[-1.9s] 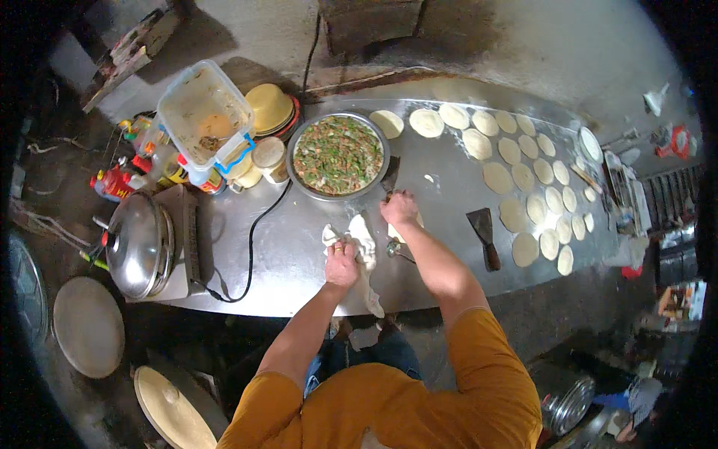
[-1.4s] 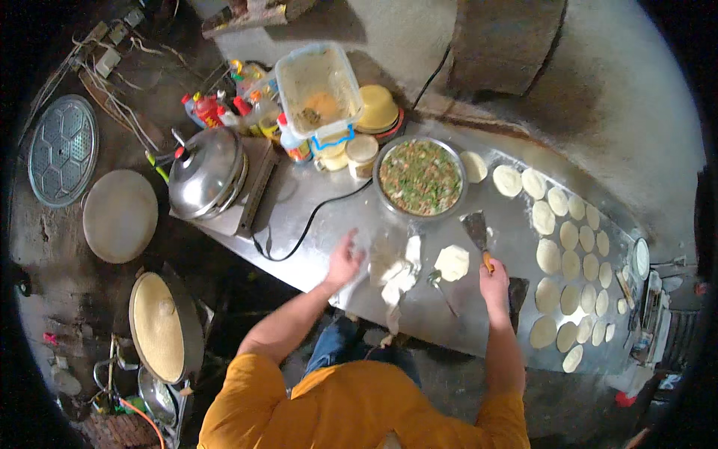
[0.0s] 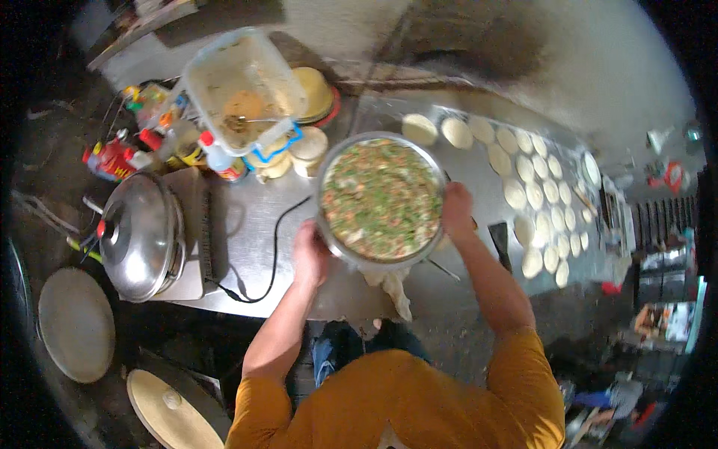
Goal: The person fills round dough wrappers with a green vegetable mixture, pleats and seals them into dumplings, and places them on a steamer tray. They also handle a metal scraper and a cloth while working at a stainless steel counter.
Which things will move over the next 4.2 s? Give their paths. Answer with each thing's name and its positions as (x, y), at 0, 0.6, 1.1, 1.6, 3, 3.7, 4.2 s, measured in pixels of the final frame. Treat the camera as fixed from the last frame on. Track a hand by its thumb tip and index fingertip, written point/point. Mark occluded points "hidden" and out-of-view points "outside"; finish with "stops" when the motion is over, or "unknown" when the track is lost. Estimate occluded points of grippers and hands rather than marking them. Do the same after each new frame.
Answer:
metal scraper with orange handle: hidden (460, 203) (460, 203) (472, 214) hidden (474, 233) (474, 233)
steel bowl of green vegetable filling: (380, 200) (332, 270) stops
clear plastic container with blue latches: (243, 92) (243, 92) (243, 92) (243, 92) (340, 140) (265, 292) (223, 294)
metal spoon: (256, 120) hidden hidden hidden (309, 154) (284, 292) (267, 295)
left hand: (309, 222)/(322, 219) (299, 295)/(284, 283) (392, 266)/(384, 238) (359, 317)/(352, 293) (315, 232)/(305, 233) (280, 357)/(269, 363) (252, 360)/(239, 365)
right hand: (445, 187)/(443, 190) (440, 259)/(442, 250) (453, 250)/(456, 244) (473, 234)/(478, 223) (348, 167)/(351, 165) (316, 315)/(307, 300) (303, 323)/(306, 312)

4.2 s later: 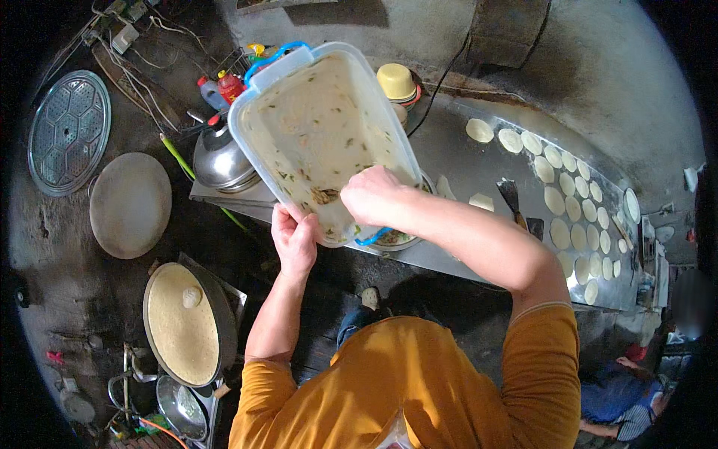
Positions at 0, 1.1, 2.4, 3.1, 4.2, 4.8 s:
clear plastic container with blue latches: (322, 140) (279, 127) (214, 181) (203, 302) (265, 371) (275, 429)
metal spoon: (335, 194) (399, 183) (420, 211) (420, 211) hidden hidden
clear plastic lid with blue handle: hidden hidden (308, 57) (308, 57) (243, 134) (242, 403)
left hand: (311, 214)/(299, 212) (284, 185)/(278, 190) (210, 244)/(207, 247) (220, 359)/(214, 362) (257, 390)/(258, 395) (228, 407)/(243, 407)
right hand: (363, 203)/(366, 201) (422, 192)/(414, 189) (455, 193)/(461, 187) (312, 75)/(315, 85) (291, 139)/(287, 133) (283, 417)/(266, 405)

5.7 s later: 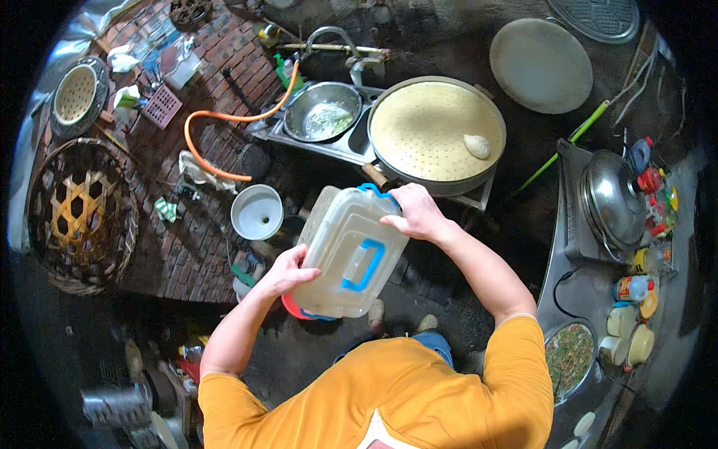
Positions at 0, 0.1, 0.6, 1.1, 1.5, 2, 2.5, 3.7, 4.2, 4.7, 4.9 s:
clear plastic container with blue latches: (342, 251) (337, 254) (326, 235) (330, 250) (332, 213) (337, 176) (339, 176) hidden hidden hidden hidden
clear plastic lid with blue handle: (355, 254) (348, 254) (334, 231) (338, 245) (335, 205) (337, 172) (339, 172) hidden hidden hidden hidden
left hand: (320, 272)/(317, 262) (320, 270)/(314, 264) (323, 256)/(318, 258) (326, 259)/(319, 262) (308, 314)/(308, 315) (316, 333)/(322, 336) (309, 323)/(315, 326) (414, 285)/(419, 271) (495, 354)/(514, 356) (464, 257)/(470, 256) (471, 265)/(473, 264)
right hand: (386, 222)/(392, 197) (374, 219)/(380, 203) (368, 268)/(359, 272) (370, 272)/(367, 268) (353, 220)/(352, 221) (346, 185)/(351, 185) (335, 198)/(339, 198) (502, 383)/(513, 383) (514, 405)/(523, 404) (458, 416)/(462, 417) (454, 413)/(458, 415)

